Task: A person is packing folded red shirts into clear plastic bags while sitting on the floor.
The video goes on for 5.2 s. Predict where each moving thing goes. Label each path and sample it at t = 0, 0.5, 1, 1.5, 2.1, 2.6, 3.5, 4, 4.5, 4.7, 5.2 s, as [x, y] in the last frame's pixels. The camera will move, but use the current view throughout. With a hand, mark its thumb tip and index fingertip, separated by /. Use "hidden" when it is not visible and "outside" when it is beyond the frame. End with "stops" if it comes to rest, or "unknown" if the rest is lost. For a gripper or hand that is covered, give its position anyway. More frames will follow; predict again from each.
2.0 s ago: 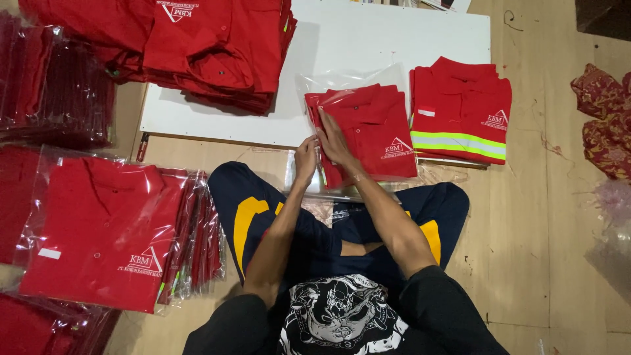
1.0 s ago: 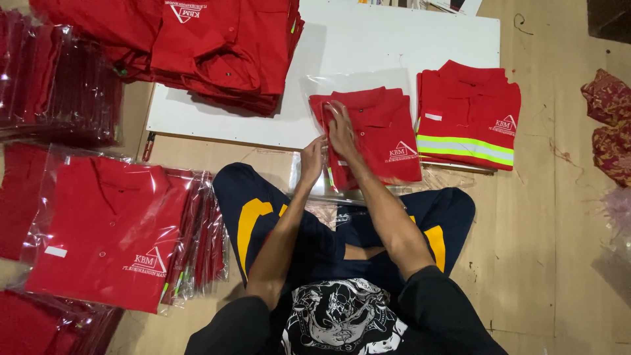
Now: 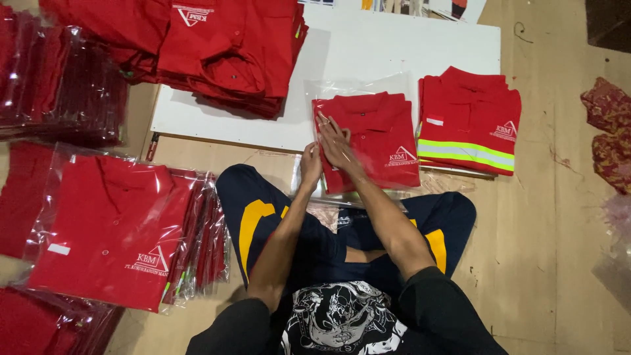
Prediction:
folded red shirt in clear plastic bag: [367, 139] [365, 138] [361, 139] [360, 134] [359, 125] [356, 125] [358, 110] [357, 112] [353, 114] [352, 115] [361, 109]
left hand: [316, 147]/[317, 143] [320, 150]/[316, 142] [314, 150]/[308, 140] [319, 154]/[311, 153] [315, 146]/[314, 151] [314, 145]/[313, 153] [321, 146]/[318, 150] [317, 143]/[301, 141] [402, 172]/[403, 173] [404, 172]/[405, 175] [386, 161]/[391, 149]
right hand: [319, 136]/[314, 119] [317, 133]/[310, 117] [333, 144]/[335, 126] [339, 148]/[346, 135] [353, 163]/[361, 152] [364, 154]/[361, 164] [363, 139]/[368, 140] [363, 139]/[361, 139] [372, 135]/[372, 140] [375, 131]/[373, 138] [365, 133]/[359, 141]

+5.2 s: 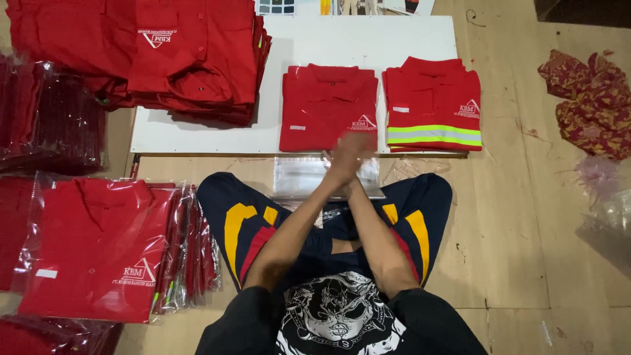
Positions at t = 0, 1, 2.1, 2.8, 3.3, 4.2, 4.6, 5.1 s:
left hand: [361, 154]/[363, 142] [282, 155]/[281, 153] [277, 154]/[275, 155] [270, 152]/[272, 156] [278, 152]/[274, 157] [320, 153]/[321, 144] [322, 149]/[324, 145] [321, 143]/[319, 132]
right hand: [335, 130]/[333, 139] [321, 145]/[324, 146] [364, 156]/[364, 156] [377, 152]/[375, 154] [371, 147]/[376, 152] [331, 150]/[329, 158] [331, 147]/[332, 155] [339, 134]/[348, 138]

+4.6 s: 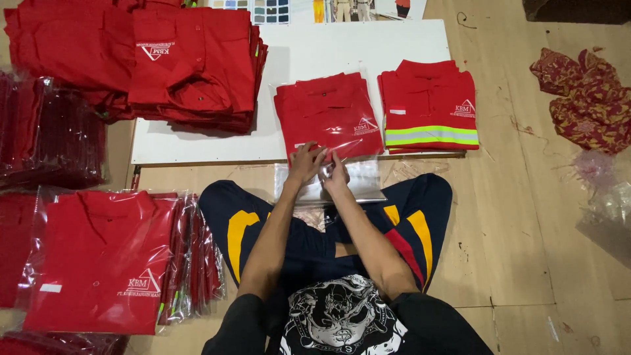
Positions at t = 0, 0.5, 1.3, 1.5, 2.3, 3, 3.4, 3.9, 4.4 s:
left hand: [325, 152]/[327, 148] [324, 146]/[321, 136] [304, 174]/[297, 173] [285, 167]/[287, 177] [295, 157]/[289, 141] [280, 164]/[280, 157] [279, 159]/[279, 160] [281, 160]/[281, 162] [279, 165]/[278, 164]
right hand: [334, 150]/[335, 158] [341, 137]/[350, 140] [325, 177]/[320, 160] [329, 180]/[322, 158] [353, 154]/[362, 136] [286, 166]/[282, 162] [282, 168]/[279, 165] [283, 168]/[284, 167] [281, 169]/[283, 168]

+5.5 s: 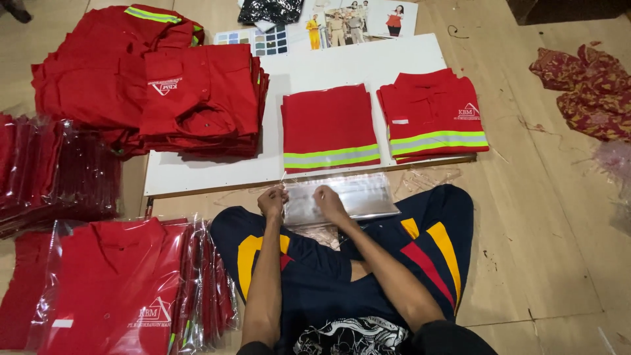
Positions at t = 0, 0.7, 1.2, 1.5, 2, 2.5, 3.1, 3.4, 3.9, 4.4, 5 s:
left hand: [283, 188]/[283, 188] [281, 188]/[283, 190] [282, 188]/[284, 188] [278, 189]/[281, 189] [277, 188]/[280, 188] [279, 190]/[281, 189] [277, 188]/[285, 169] [282, 183]/[286, 175] stops
right hand: [316, 196]/[317, 197] [350, 188]/[351, 189] [394, 164]/[388, 169] [378, 176]/[390, 176] [447, 156]/[441, 162] [434, 170]/[438, 168] [389, 178]/[387, 163] [386, 174]/[383, 164] [381, 173]/[377, 167] [383, 175]/[378, 169] [384, 173]/[383, 170]

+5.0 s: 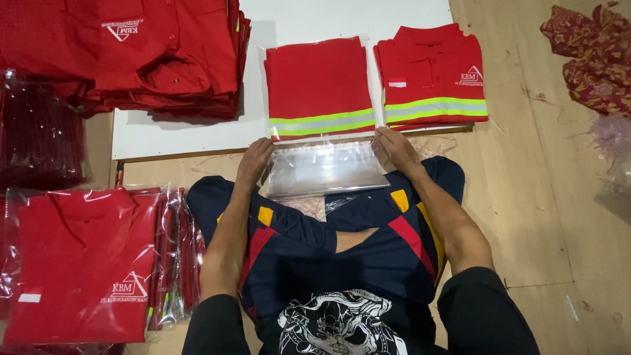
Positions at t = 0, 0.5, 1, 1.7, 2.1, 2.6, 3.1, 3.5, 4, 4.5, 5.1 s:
folded red shirt in clear plastic bag: [319, 90] [318, 87] [319, 87] [319, 88] [319, 88] [319, 90] [319, 90] [317, 92] [318, 93] [316, 97] [319, 105]
left hand: [270, 151]/[274, 147] [267, 152]/[270, 147] [269, 151]/[271, 146] [266, 142]/[266, 140] [267, 139]/[266, 138] [267, 138]/[266, 138] [267, 141]/[266, 141] [266, 129]/[264, 132] [267, 132]/[265, 134] [262, 131]/[262, 134] [264, 139]/[263, 142]
right hand: [378, 141]/[378, 139] [382, 137]/[379, 134] [382, 136]/[378, 132] [380, 124]/[376, 124] [379, 121]/[376, 122] [378, 124]/[378, 123] [376, 126]/[380, 124] [379, 117]/[379, 115] [376, 119]/[378, 114] [375, 117]/[376, 117] [375, 123]/[377, 130]

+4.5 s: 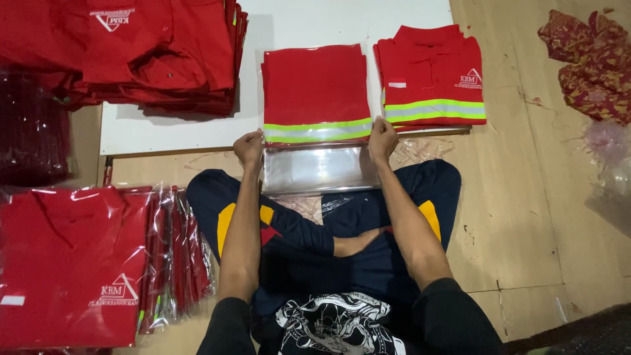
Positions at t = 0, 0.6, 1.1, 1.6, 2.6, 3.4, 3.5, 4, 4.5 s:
folded red shirt in clear plastic bag: [317, 96] [320, 105] [320, 105] [318, 107] [322, 106] [348, 49] [324, 20] [308, 104] [314, 113]
left hand: [260, 128]/[260, 131] [262, 137]/[261, 140] [263, 138]/[257, 144] [267, 139]/[256, 143] [270, 139]/[271, 145] [272, 140]/[281, 143] [273, 141]/[284, 141] [267, 135]/[268, 135] [292, 131]/[283, 120]
right hand: [377, 119]/[377, 119] [376, 125]/[377, 132] [367, 131]/[377, 131] [357, 134]/[381, 133] [338, 134]/[339, 143] [333, 77]/[344, 45] [334, 80]/[326, 29] [313, 152]/[313, 123] [322, 130]/[336, 119]

